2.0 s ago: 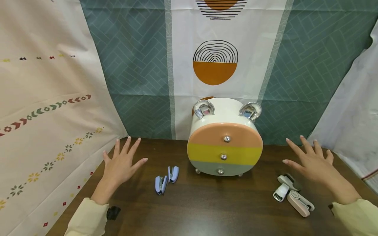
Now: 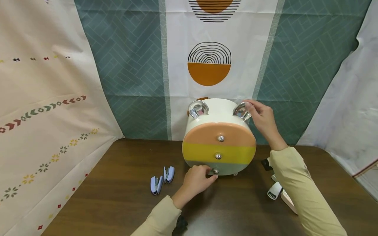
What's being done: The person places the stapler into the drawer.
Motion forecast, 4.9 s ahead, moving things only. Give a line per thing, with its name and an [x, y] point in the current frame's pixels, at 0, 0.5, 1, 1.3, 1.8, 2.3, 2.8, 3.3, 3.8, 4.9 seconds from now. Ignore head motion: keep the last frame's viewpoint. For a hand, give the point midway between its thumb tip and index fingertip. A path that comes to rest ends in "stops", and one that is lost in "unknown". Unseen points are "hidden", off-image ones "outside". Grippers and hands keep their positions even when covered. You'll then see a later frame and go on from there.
green drawer with silver knob: [217, 168] [220, 169] [220, 169] [218, 171] [219, 177] [220, 182] [220, 186] stops
left hand: [213, 174] [214, 174] [213, 172] [213, 178] [214, 192] [217, 205] [217, 214] [216, 217] [190, 201] [155, 188]

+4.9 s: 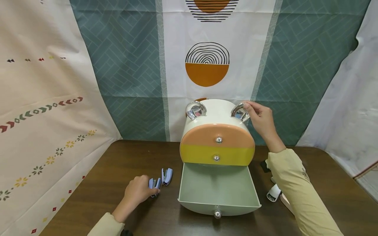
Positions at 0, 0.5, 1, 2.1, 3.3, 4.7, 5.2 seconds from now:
small blue stapler: [155, 186] [154, 186] [153, 177] [203, 187] [213, 197] stops
left hand: [152, 191] [150, 190] [151, 178] [199, 190] [211, 200] [178, 171] [164, 173]

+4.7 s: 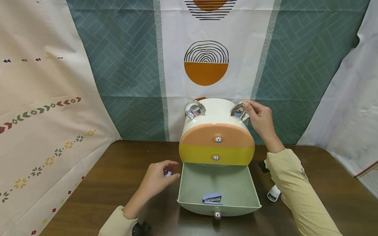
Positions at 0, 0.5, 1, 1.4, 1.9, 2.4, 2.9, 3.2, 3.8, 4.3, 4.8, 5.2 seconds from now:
small blue stapler: [168, 174] [168, 174] [167, 175] [167, 175] [166, 175] [162, 171] [164, 171] [172, 172] [190, 183] [196, 195] [204, 198] [207, 199]
left hand: [177, 171] [163, 173] [163, 178] [164, 181] [160, 180] [158, 173] [161, 172] [168, 175] [186, 186] [187, 195] [196, 198] [200, 201]

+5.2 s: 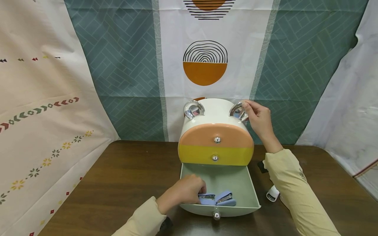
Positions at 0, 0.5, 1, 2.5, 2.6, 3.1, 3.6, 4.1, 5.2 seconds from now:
small blue stapler: [206, 199] [207, 200] [199, 201] stops
pink and white stapler: [283, 201] [283, 201] [283, 201] [283, 201] [283, 201] [290, 205] [290, 203] [266, 190] [233, 196]
left hand: [200, 201] [201, 201] [198, 177] [188, 105] stops
right hand: [241, 102] [241, 103] [247, 107] [295, 197] [295, 201] [293, 208] [298, 203] [276, 188] [238, 194]

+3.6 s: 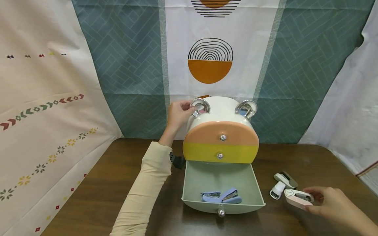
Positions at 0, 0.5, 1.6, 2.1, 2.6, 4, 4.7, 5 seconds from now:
pink and white stapler: [299, 199] [276, 186] [239, 192] [236, 195] stops
right hand: [302, 201] [281, 185] [243, 191] [242, 198] [238, 199] [280, 186] [280, 188] [281, 190]

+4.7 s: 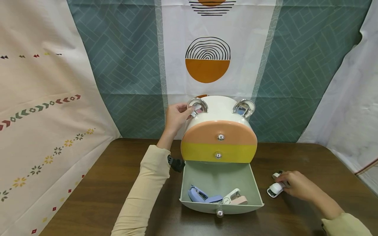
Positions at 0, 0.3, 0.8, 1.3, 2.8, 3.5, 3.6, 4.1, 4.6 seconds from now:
small white stapler: [275, 189] [274, 190] [277, 188] [275, 181] [216, 188] [209, 188] [209, 188] [211, 190] [214, 191]
right hand: [279, 187] [280, 190] [282, 189] [278, 183] [217, 188] [211, 191] [211, 192] [212, 190] [228, 179]

